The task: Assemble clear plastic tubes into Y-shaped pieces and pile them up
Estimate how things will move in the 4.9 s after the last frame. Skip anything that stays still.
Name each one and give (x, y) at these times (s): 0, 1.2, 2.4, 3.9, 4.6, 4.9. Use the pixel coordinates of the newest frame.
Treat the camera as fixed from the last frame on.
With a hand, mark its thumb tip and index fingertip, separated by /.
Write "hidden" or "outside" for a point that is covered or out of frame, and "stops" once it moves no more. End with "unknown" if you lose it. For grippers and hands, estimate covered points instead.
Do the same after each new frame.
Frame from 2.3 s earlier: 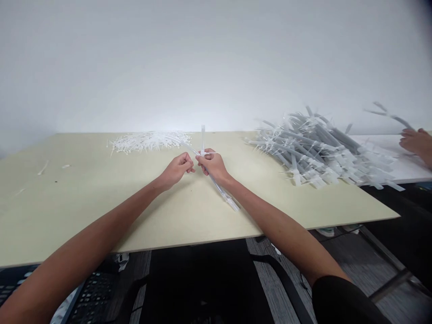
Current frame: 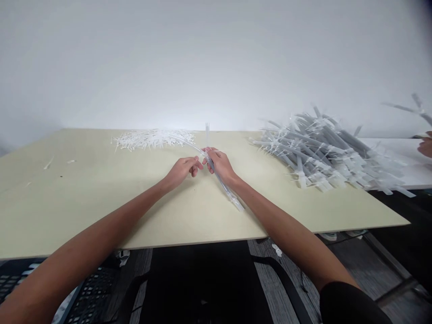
left hand: (199, 156)/(200, 168) (199, 158)/(197, 173) (199, 155)/(199, 165) (162, 150)/(161, 146) (150, 155)/(152, 153) (151, 155)/(149, 154)
right hand: (206, 149)/(203, 159) (200, 151)/(199, 157) (201, 153)/(201, 165) (206, 156)/(202, 159) (207, 156)/(205, 156) (205, 155)/(204, 149)

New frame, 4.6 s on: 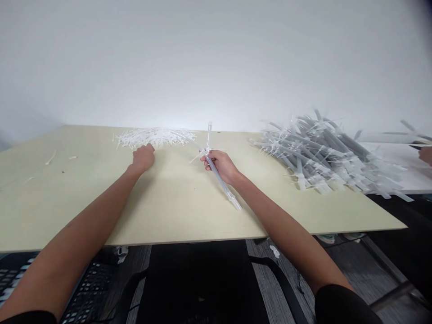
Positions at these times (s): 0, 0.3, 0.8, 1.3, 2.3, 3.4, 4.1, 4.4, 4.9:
Y-shaped clear plastic tube assembly: (214, 167) (214, 166) (216, 164) (215, 167) (213, 169) (213, 167) (208, 164) stops
white zip tie: hidden hidden (185, 154) (197, 159) (201, 157) (198, 153) stops
left hand: (151, 154)/(153, 151) (152, 153)/(151, 152) (190, 157)/(189, 159) (205, 168)/(204, 172) (200, 158)/(199, 159) (193, 155)/(193, 155) (191, 154)/(192, 154) (193, 154)/(194, 155) (194, 156)/(196, 156)
right hand: (208, 156)/(206, 155) (206, 155)/(205, 148) (210, 152)/(209, 152) (203, 153)/(209, 152) (201, 162)/(205, 157) (206, 154)/(206, 153) (204, 154)/(207, 155) stops

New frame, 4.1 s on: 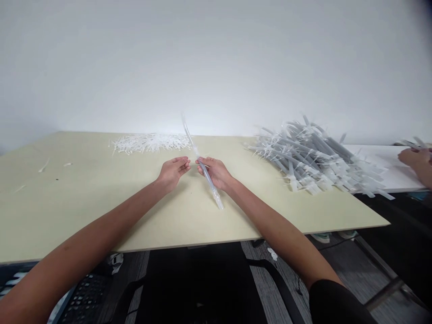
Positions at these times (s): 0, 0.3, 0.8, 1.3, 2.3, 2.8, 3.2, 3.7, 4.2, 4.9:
left hand: (188, 159)/(188, 159) (190, 159)/(190, 159) (190, 161)/(192, 161) (190, 160)/(193, 159) (195, 163)/(196, 164) (195, 162)/(195, 163) (196, 165)/(196, 167) (196, 162)/(196, 165) (195, 162)/(196, 165) (196, 162)/(194, 168)
right hand: (200, 159)/(203, 160) (197, 162)/(198, 154) (200, 162)/(198, 159) (206, 152)/(200, 158) (200, 159)/(200, 164) (200, 159)/(200, 163) (197, 160)/(201, 162) (203, 155)/(202, 157) (200, 158)/(201, 160) (200, 157)/(199, 161)

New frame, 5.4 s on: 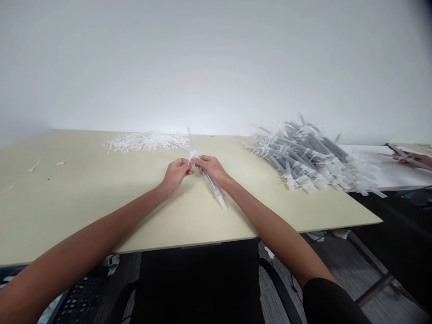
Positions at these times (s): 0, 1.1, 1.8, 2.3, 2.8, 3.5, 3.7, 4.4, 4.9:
Y-shaped clear plastic tube assembly: (205, 172) (204, 168) (203, 170) (198, 172) (193, 174) (188, 174) (188, 175) (190, 175) (185, 172)
left hand: (194, 161)/(192, 167) (194, 161)/(197, 164) (197, 163)/(195, 170) (194, 161)/(187, 173) (196, 162)/(199, 170) (196, 164)/(197, 172) (196, 165)/(196, 175) (196, 167)/(198, 174) (191, 161)/(195, 166)
right hand: (195, 158)/(196, 164) (200, 157)/(198, 161) (199, 154)/(196, 162) (200, 155)/(195, 160) (196, 158)/(193, 165) (198, 162)/(195, 147) (197, 165)/(194, 154) (197, 163)/(197, 157) (199, 157)/(201, 150)

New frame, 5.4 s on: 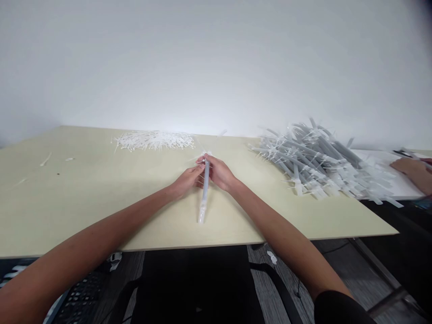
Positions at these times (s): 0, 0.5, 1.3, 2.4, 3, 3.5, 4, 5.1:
left hand: (205, 165)/(209, 174) (199, 159)/(195, 173) (201, 163)/(200, 177) (203, 165)/(198, 177) (183, 151)/(204, 171) (198, 160)/(201, 172) (196, 160)/(196, 170) (199, 161)/(195, 172)
right hand: (206, 155)/(199, 162) (205, 154)/(197, 159) (199, 158)/(203, 170) (202, 160)/(203, 170) (206, 156)/(199, 163) (206, 163)/(202, 170) (199, 168)/(201, 162) (199, 169)/(202, 165)

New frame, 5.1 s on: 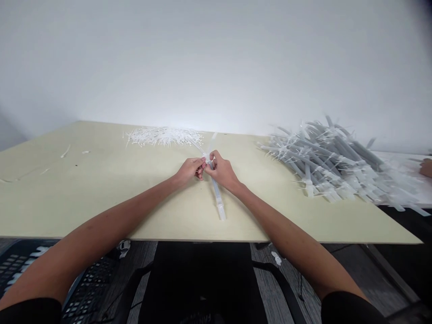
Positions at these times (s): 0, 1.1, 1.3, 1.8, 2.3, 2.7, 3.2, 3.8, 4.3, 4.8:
left hand: (208, 157)/(204, 168) (207, 153)/(210, 167) (202, 149)/(206, 165) (203, 151)/(207, 168) (209, 159)/(210, 169) (211, 162)/(210, 170) (213, 164)/(208, 172) (213, 166)/(207, 173) (212, 163)/(207, 172) (208, 160)/(209, 165)

